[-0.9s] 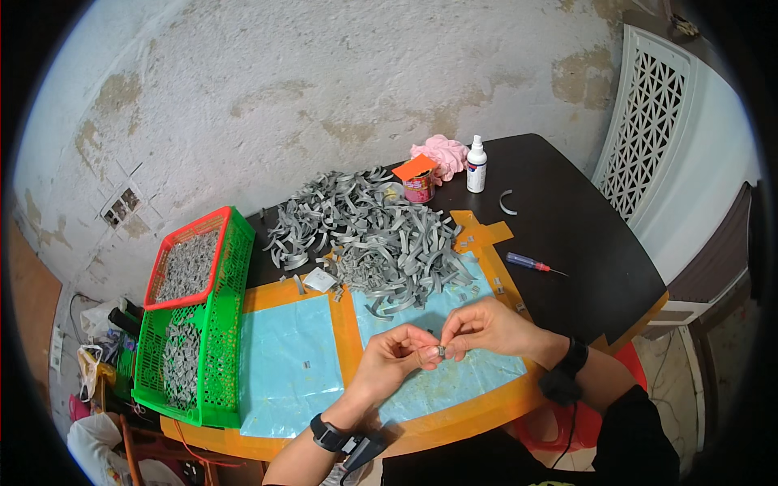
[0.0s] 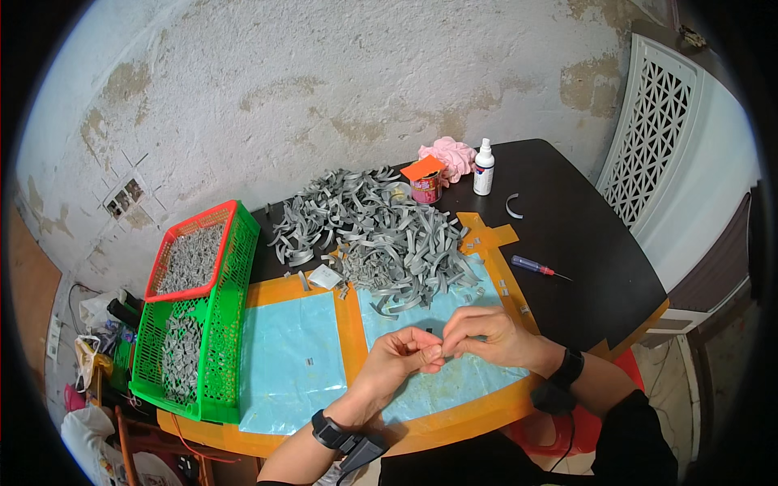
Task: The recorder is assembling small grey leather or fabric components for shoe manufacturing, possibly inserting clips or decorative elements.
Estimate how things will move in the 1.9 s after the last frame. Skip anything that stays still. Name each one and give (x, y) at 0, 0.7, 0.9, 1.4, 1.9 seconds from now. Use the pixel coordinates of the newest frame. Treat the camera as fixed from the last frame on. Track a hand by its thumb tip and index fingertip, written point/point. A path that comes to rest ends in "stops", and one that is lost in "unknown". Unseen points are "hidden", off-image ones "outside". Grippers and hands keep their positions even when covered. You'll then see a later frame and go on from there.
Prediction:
small grey strap with metal clip: (442, 352) (437, 337) (433, 336) (438, 341) (446, 343)
left hand: (438, 347)/(441, 345) (426, 332)/(426, 329) (420, 328)/(419, 325) (437, 343)/(432, 329) (441, 350)/(437, 343)
right hand: (456, 348)/(450, 347) (458, 341)/(462, 339) (457, 348)/(459, 343) (450, 344)/(441, 333) (454, 347)/(451, 339)

